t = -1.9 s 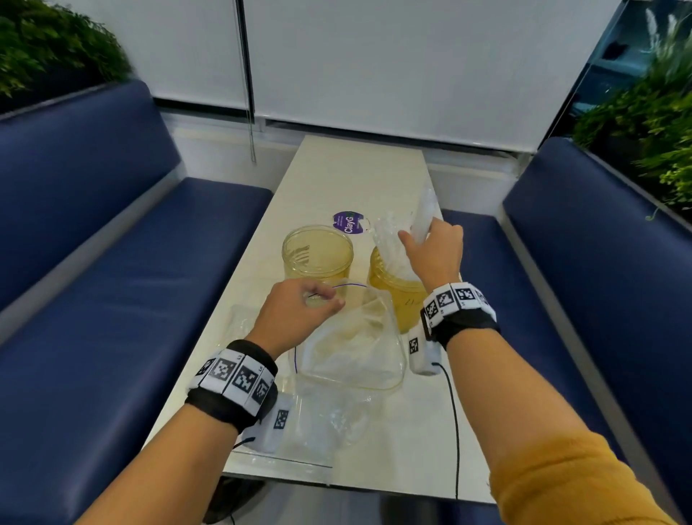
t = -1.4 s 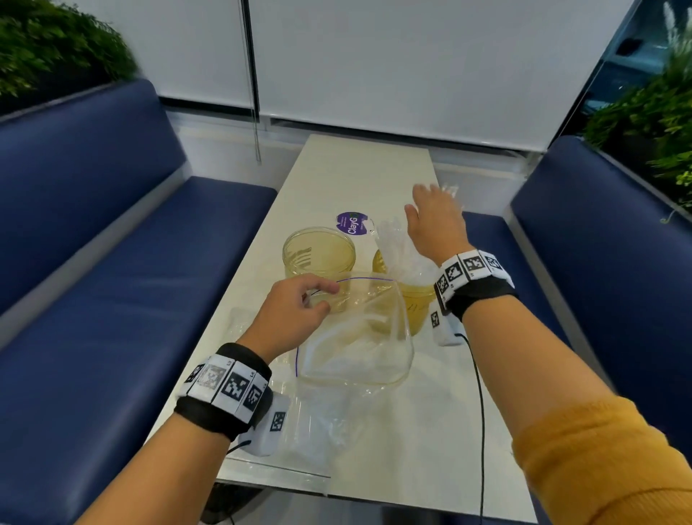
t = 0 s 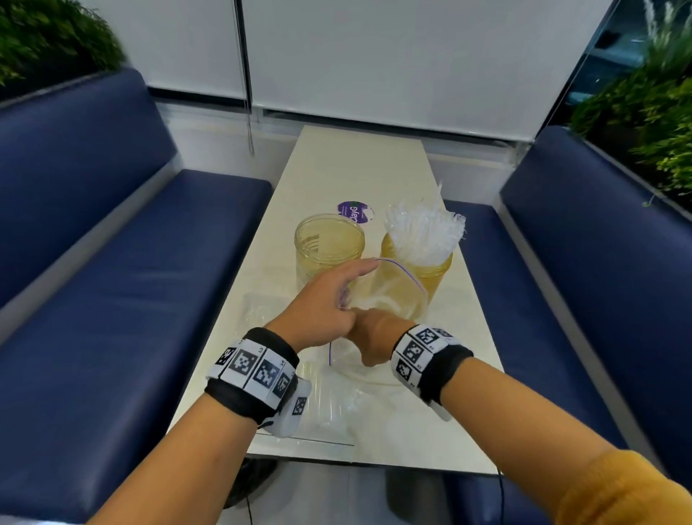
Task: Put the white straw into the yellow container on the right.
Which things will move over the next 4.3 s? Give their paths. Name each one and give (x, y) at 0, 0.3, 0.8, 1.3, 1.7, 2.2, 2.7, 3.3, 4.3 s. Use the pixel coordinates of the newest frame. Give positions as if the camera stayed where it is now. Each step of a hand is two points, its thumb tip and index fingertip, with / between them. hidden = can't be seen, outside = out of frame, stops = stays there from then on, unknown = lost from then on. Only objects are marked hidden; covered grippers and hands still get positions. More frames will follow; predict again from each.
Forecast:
clear zip bag for white straws: (376, 319) (376, 324) (378, 342) (385, 344) (379, 342) (371, 335) (370, 320) (369, 316) (372, 322)
bunch of white wrapped straws: hidden (352, 346) (384, 255) (368, 227) (357, 234) (474, 99) (434, 207) (415, 231) hidden
left hand: (344, 314)/(377, 263) (359, 314)/(375, 269) (385, 333)/(365, 276) (378, 281)/(357, 296) (373, 279)/(358, 297) (366, 302)/(361, 289) (335, 289)/(350, 277) (337, 283)/(353, 273) (346, 287)/(357, 282)
right hand: (369, 355)/(340, 335) (365, 365)/(348, 337) (355, 267)/(373, 265) (362, 116)/(371, 87) (346, 171)/(375, 135) (463, 58)/(447, 109) (420, 199)/(430, 211) (415, 196)/(415, 200) (407, 222)/(412, 196)

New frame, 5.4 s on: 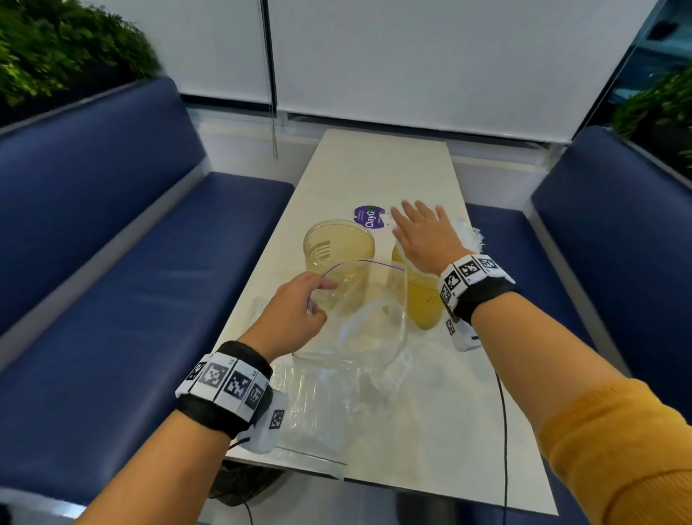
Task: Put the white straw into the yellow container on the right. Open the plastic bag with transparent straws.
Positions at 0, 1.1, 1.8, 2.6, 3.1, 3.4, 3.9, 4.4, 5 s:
clear zip bag for white straws: (357, 325) (342, 339) (380, 338) (407, 387) (416, 421) (416, 441) stops
clear zip bag for transparent straws: (303, 403) (303, 403) (303, 403) (303, 403) (280, 382) (255, 354) (268, 350) (260, 329) (290, 383)
left hand: (317, 308)/(338, 285) (297, 323)/(324, 290) (321, 321)/(334, 291) (309, 349)/(304, 363) (214, 375)/(210, 394) (218, 310)/(217, 328) (236, 290)/(251, 299) (231, 230)/(228, 249) (316, 313)/(307, 330)
right hand: (397, 229)/(394, 206) (408, 214)/(415, 195) (460, 322)/(454, 327) (457, 340)/(471, 327) (387, 384)/(394, 357) (374, 386)/(384, 357) (295, 323)/(321, 312) (318, 252)/(326, 256) (319, 313)/(310, 310)

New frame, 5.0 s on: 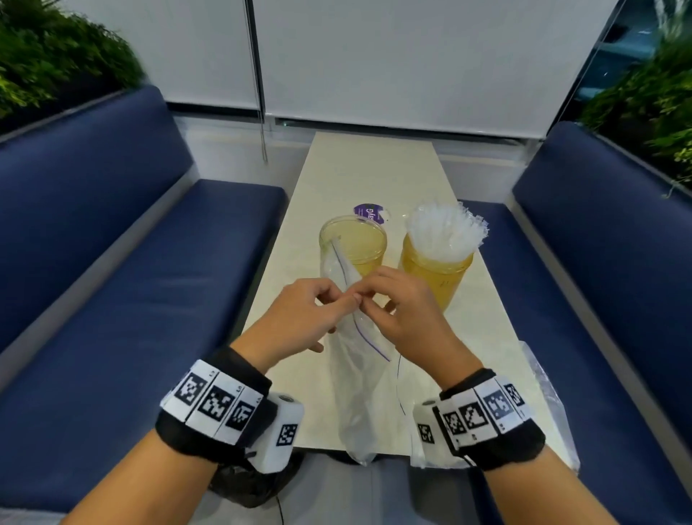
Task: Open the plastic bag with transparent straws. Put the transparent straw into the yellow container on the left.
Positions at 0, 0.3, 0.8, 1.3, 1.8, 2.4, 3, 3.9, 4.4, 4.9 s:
clear zip bag for transparent straws: (357, 352) (369, 358) (360, 355) (350, 345) (346, 338) (346, 340) (345, 346) (342, 323) (338, 323) (334, 326)
left hand: (361, 294)/(351, 311) (368, 300)/(367, 324) (365, 314)/(366, 318) (359, 307)/(362, 311) (350, 303)/(355, 314) (344, 287)/(335, 315) (344, 287)/(341, 312) (297, 283)/(292, 273) (281, 287)/(300, 264) (282, 293)/(314, 264)
right hand: (359, 296)/(350, 294) (361, 277)/(373, 302) (356, 297)/(366, 312) (352, 312)/(359, 310) (363, 304)/(364, 315) (354, 298)/(362, 315) (351, 285)/(352, 310) (395, 273)/(405, 265) (407, 284)/(404, 266) (329, 257)/(347, 237)

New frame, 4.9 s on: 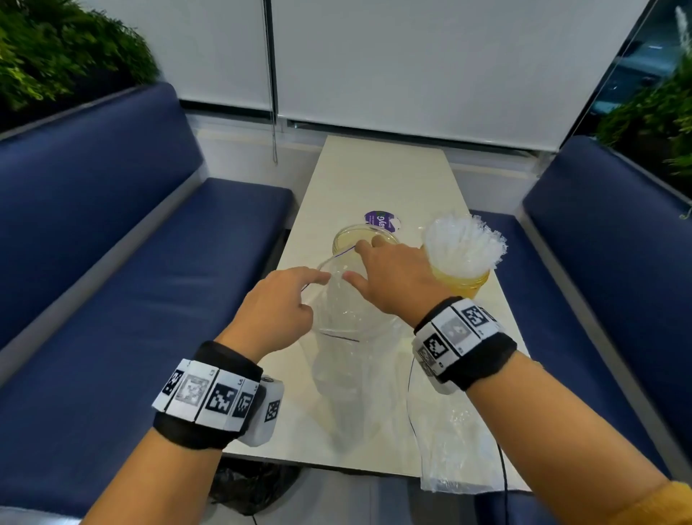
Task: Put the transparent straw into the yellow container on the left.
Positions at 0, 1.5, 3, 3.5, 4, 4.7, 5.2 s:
clear zip bag for transparent straws: (355, 346) (341, 361) (314, 335) (315, 339) (313, 357) (314, 364) (312, 367)
bunch of transparent straws: hidden (301, 263) (364, 224) (356, 230) (344, 240) stops
bunch of transparent straws: hidden hidden hidden hidden (291, 294) (277, 277) (273, 273)
left hand: (297, 305)/(331, 275) (344, 281)/(325, 271) (279, 287)/(286, 277) (265, 294)/(282, 268) (268, 290)/(285, 267) (337, 299)/(300, 284) (305, 282)/(306, 290)
right hand: (346, 269)/(364, 248) (276, 257)/(309, 222) (349, 221)/(371, 232) (309, 221)/(320, 230) (274, 305)/(297, 281) (272, 243)/(279, 241) (251, 281)/(278, 277)

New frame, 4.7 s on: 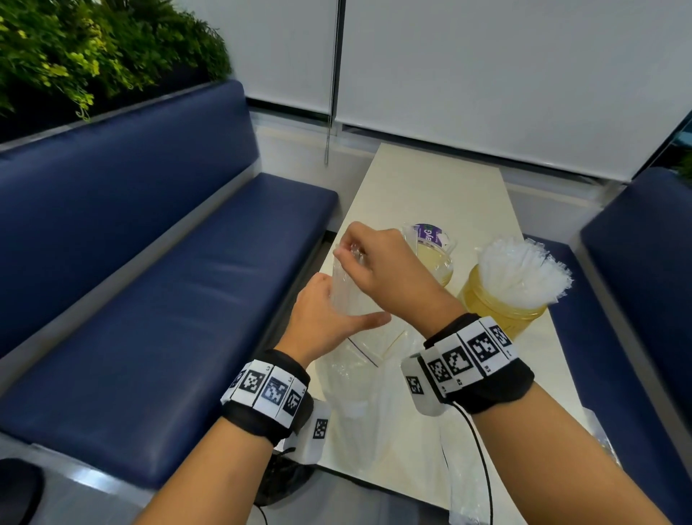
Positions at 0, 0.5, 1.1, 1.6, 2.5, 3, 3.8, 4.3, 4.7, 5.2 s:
clear zip bag for transparent straws: (359, 373) (356, 376) (364, 354) (365, 350) (373, 351) (363, 367) (361, 378) (364, 373) (364, 352) (360, 348)
bunch of transparent straws: (346, 284) (341, 278) (435, 143) (433, 231) (429, 242) (426, 252) (426, 252) (426, 252) hidden hidden
bunch of transparent straws: hidden hidden hidden hidden hidden (345, 319) (349, 281) (357, 255) (469, 144) (429, 237)
left hand: (391, 312)/(352, 291) (359, 289)/(358, 297) (360, 304)/(343, 293) (350, 294)/(346, 286) (340, 303)/(355, 274) (330, 299)/(350, 272) (385, 312)/(358, 281) (377, 305)/(355, 289) (359, 305)/(348, 286) (353, 296)/(347, 279)
right hand: (335, 248)/(341, 246) (310, 282)/(335, 282) (440, 99)/(447, 128) (415, 222)/(431, 236) (385, 223)/(396, 236) (325, 337)/(347, 306) (330, 258)/(337, 251) (332, 241)/(349, 259) (458, 117)/(459, 145) (406, 217)/(435, 215)

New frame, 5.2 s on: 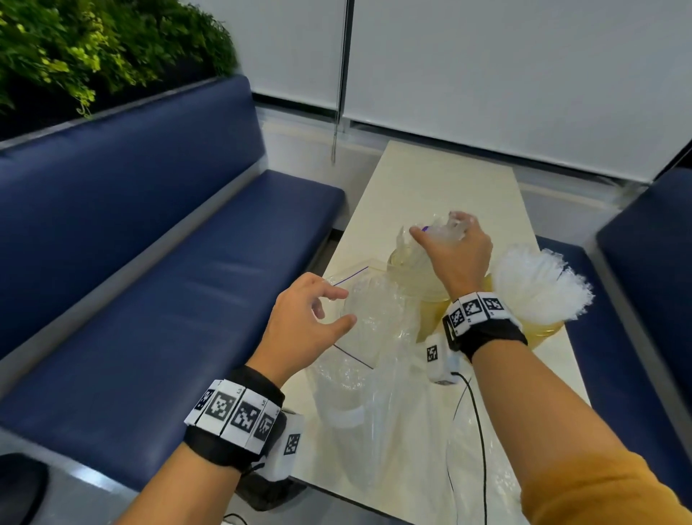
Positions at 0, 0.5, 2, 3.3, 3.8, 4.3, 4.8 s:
bunch of transparent straws: (438, 247) (422, 273) hidden hidden hidden hidden hidden
bunch of transparent straws: hidden hidden (404, 308) (462, 249) (437, 274) stops
left hand: (355, 312)/(350, 292) (345, 320)/(352, 285) (404, 307)/(370, 297) (333, 301)/(347, 286) (344, 296)/(370, 274) (342, 297)/(365, 277) (341, 303)/(368, 274)
right hand: (414, 225)/(445, 223) (410, 236)/(412, 228) (366, 248)/(380, 248) (429, 228)/(458, 248) (435, 204)/(465, 175) (409, 214)/(416, 191) (431, 221)/(433, 227)

